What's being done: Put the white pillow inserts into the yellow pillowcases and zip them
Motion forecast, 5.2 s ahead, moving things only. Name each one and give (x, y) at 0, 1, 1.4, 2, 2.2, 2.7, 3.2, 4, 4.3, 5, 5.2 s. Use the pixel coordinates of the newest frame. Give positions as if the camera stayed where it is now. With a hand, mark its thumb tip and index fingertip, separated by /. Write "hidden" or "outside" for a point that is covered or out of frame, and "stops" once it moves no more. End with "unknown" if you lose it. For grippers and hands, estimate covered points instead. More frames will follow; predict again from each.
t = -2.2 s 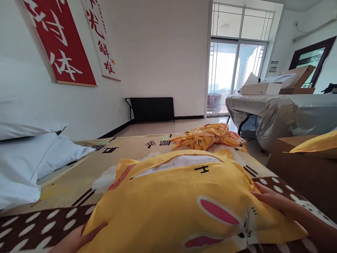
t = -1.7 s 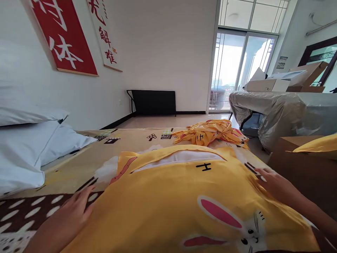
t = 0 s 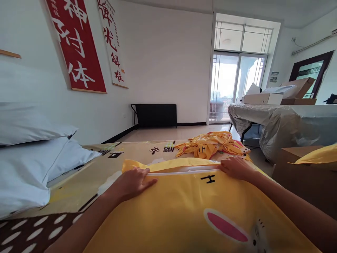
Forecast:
pillow in yellow rabbit-print pillowcase: (182, 211) (180, 190) (181, 193) (181, 193) (181, 191) (183, 187) (182, 187) (178, 194) stops
left hand: (154, 178)/(146, 178) (161, 172)/(150, 181) (162, 177)/(156, 186) (163, 174)/(159, 182) (161, 174)/(161, 180) (160, 175)/(161, 181) (160, 175)/(160, 182) (154, 175)/(155, 178) (146, 180)/(146, 182) (143, 178)/(143, 177) (142, 181)/(144, 178)
right hand: (220, 165)/(224, 166) (207, 167)/(215, 174) (209, 170)/(216, 177) (213, 168)/(214, 175) (214, 164)/(216, 169) (220, 161)/(221, 158) (218, 152)/(217, 149) (166, 178)/(166, 173) stops

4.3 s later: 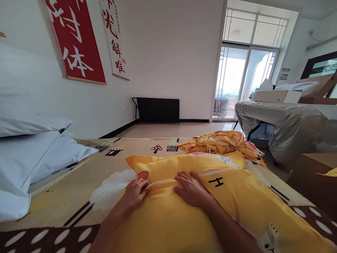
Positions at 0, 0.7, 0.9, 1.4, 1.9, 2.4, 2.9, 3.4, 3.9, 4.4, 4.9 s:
left hand: (149, 189)/(148, 191) (145, 188)/(145, 186) (143, 192)/(146, 187) (146, 187)/(146, 192) (144, 186)/(145, 194) (151, 187)/(152, 194) (153, 187)/(155, 192) (152, 187)/(152, 191) (151, 187)/(150, 190) (147, 188)/(145, 189) (143, 186)/(141, 189)
right hand: (175, 188)/(173, 181) (175, 189)/(174, 182) (175, 189)/(174, 182) (175, 189)/(172, 182) (149, 194)/(148, 194) (154, 187)/(153, 190) (156, 186)/(156, 189) (156, 186)/(155, 188) (158, 186)/(156, 188) (158, 186)/(156, 187) (161, 183)/(158, 185)

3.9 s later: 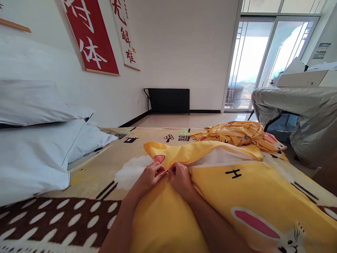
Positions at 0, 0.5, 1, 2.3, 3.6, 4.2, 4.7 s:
left hand: (166, 172)/(164, 175) (162, 173)/(160, 174) (158, 171)/(156, 173) (165, 163)/(168, 167) (162, 164)/(163, 168) stops
right hand: (171, 172)/(170, 173) (172, 171)/(170, 173) (175, 169)/(172, 171) (173, 166)/(170, 169) (180, 164)/(176, 166) (186, 162)/(181, 163) (192, 160)/(187, 161)

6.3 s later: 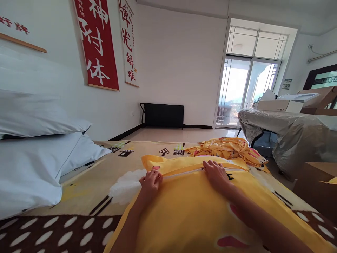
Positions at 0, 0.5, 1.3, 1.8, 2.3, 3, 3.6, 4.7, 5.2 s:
pillow in yellow rabbit-print pillowcase: (199, 206) (207, 196) (213, 197) (210, 194) (213, 199) (218, 198) (217, 197) (211, 200) (211, 200)
left hand: (160, 177)/(162, 180) (171, 175)/(174, 171) (216, 170)/(217, 170) (214, 168)/(215, 170) (211, 181)/(215, 178) (224, 173)/(225, 165) (235, 175)/(237, 178) (233, 179)/(236, 181) (233, 179)/(236, 180)
right hand: (208, 168)/(205, 169) (218, 172)/(216, 174) (221, 170)/(218, 171) (227, 168)/(224, 170) (243, 170)/(243, 174) (248, 171)/(248, 174) (245, 175)/(245, 178) (251, 174)/(252, 176) (250, 176)/(252, 179)

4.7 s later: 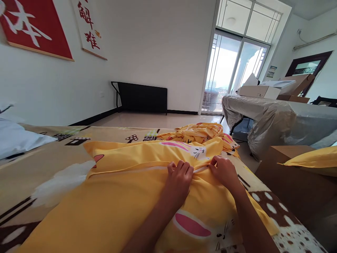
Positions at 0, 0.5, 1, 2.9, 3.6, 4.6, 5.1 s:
pillow in yellow rabbit-print pillowcase: (156, 200) (156, 200) (157, 200) (160, 196) (148, 212) (153, 234) (151, 234)
right hand: (212, 165)/(212, 167) (210, 167)/(212, 171) (213, 167)/(214, 170) (205, 162)/(205, 164) (219, 152)/(218, 152) (209, 186)/(208, 189) (220, 188)/(218, 188)

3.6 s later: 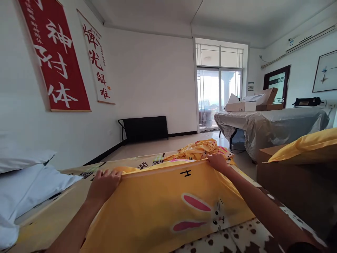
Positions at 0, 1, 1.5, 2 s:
pillow in yellow rabbit-print pillowcase: (168, 207) (173, 233) (172, 228) (171, 222)
right hand: (210, 159)/(210, 160) (209, 188)/(209, 191) (215, 186)/(215, 187) (181, 182)/(180, 179)

